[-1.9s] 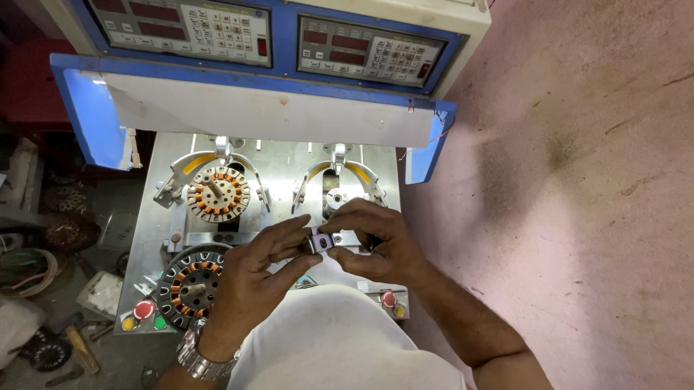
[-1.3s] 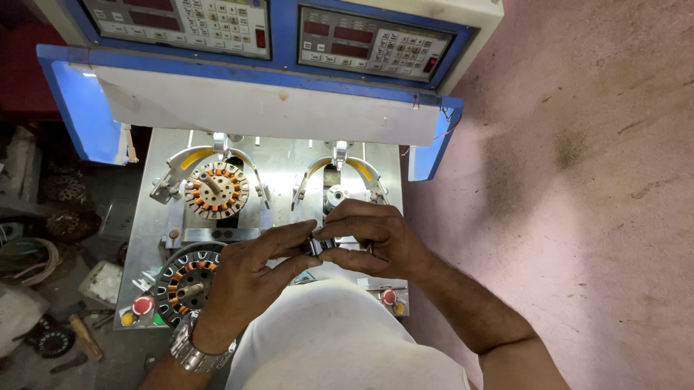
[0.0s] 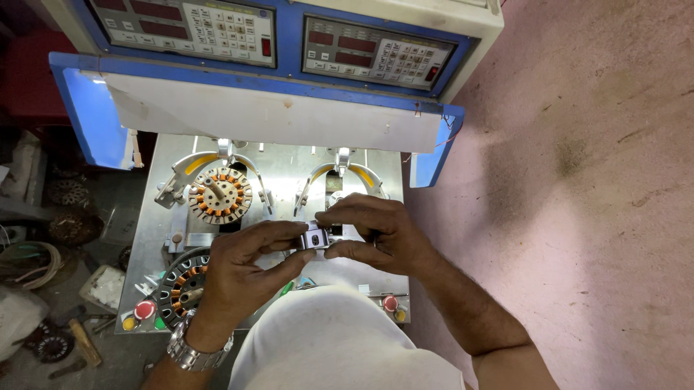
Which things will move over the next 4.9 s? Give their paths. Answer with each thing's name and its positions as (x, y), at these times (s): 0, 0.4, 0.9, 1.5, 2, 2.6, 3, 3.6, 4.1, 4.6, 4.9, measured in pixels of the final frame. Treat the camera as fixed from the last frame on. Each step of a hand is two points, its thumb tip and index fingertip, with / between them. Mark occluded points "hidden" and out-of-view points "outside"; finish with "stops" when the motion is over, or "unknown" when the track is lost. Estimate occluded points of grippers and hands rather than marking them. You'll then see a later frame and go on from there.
thin hex key: hidden hidden (380, 249) hidden hidden hidden (371, 260) (369, 258) (376, 255) stops
left hand: (308, 257)/(303, 226) (311, 256)/(310, 222) (312, 255)/(311, 226) (311, 253)/(311, 225) (311, 252)/(312, 220) (314, 252)/(314, 222) stops
right hand: (328, 257)/(320, 218) (331, 248)/(323, 220) (327, 248)/(323, 226) (331, 250)/(325, 223) (330, 248)/(326, 219) (355, 246)/(339, 203) (332, 259)/(328, 222) (331, 255)/(331, 227) (336, 253)/(335, 233) (335, 253)/(334, 239) (335, 253)/(336, 239)

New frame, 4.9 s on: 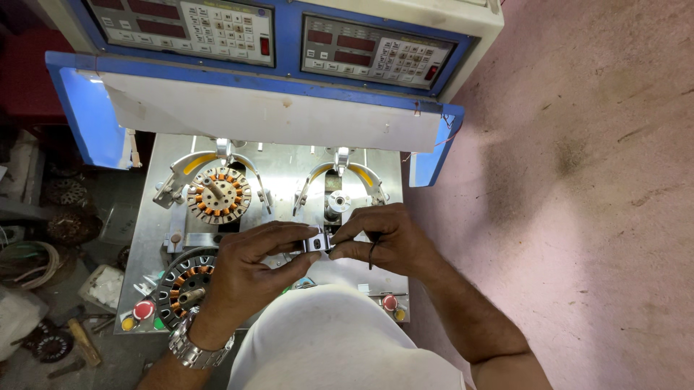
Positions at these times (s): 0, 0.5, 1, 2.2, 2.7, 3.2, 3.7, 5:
small slotted metal bracket: (316, 243) (317, 241) (319, 244) (316, 247) (315, 243) (315, 240) (315, 238) (280, 292)
thin hex key: (372, 253) (344, 225) (326, 232) hidden hidden hidden hidden (323, 296)
left hand: (314, 259)/(315, 227) (316, 258)/(316, 229) (318, 260)/(320, 231) (320, 260)/(319, 231) (321, 258)/(316, 232) (321, 252)/(316, 227) (321, 251)/(314, 227) (277, 304)/(279, 286)
right hand: (335, 253)/(336, 240) (360, 230)/(347, 220) (347, 230)/(330, 231) (354, 238)/(325, 237) (348, 242)/(321, 232) (350, 242)/(324, 228) (353, 245)/(328, 230) (339, 287)/(338, 282)

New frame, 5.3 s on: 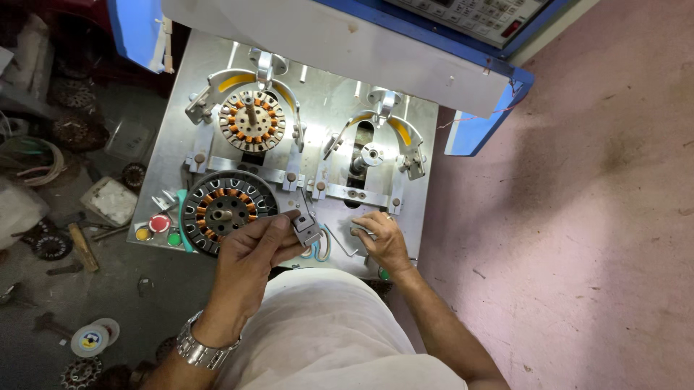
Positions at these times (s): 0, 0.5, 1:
small slotted metal bracket: (306, 227) (294, 215) (300, 208)
left hand: (281, 221)/(297, 216) (261, 241)/(263, 219) (224, 225)/(212, 198)
right hand: (350, 232)/(352, 220) (294, 237)/(298, 199) (308, 226)/(303, 188)

